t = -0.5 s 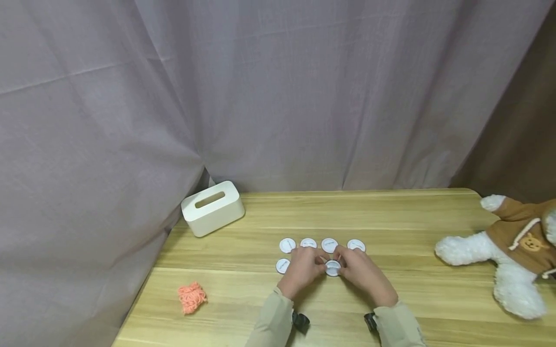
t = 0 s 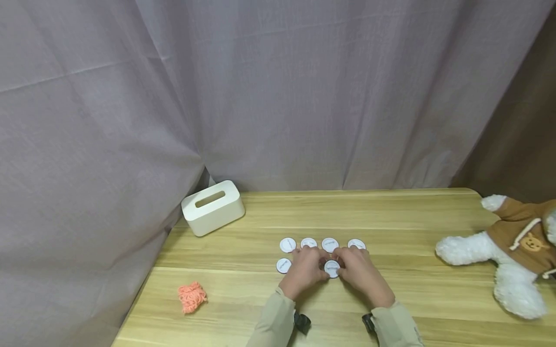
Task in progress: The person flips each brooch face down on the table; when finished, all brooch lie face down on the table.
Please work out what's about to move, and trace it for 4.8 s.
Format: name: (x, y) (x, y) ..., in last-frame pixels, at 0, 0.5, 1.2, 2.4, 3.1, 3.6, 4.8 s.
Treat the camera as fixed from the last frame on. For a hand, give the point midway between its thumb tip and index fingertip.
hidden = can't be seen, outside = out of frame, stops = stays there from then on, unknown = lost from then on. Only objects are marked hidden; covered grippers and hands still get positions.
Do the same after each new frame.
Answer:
left hand: (339, 269) (337, 269) (336, 272) (360, 271) (360, 275) (362, 270) (360, 270)
right hand: (346, 266) (345, 269) (344, 264) (368, 272) stops

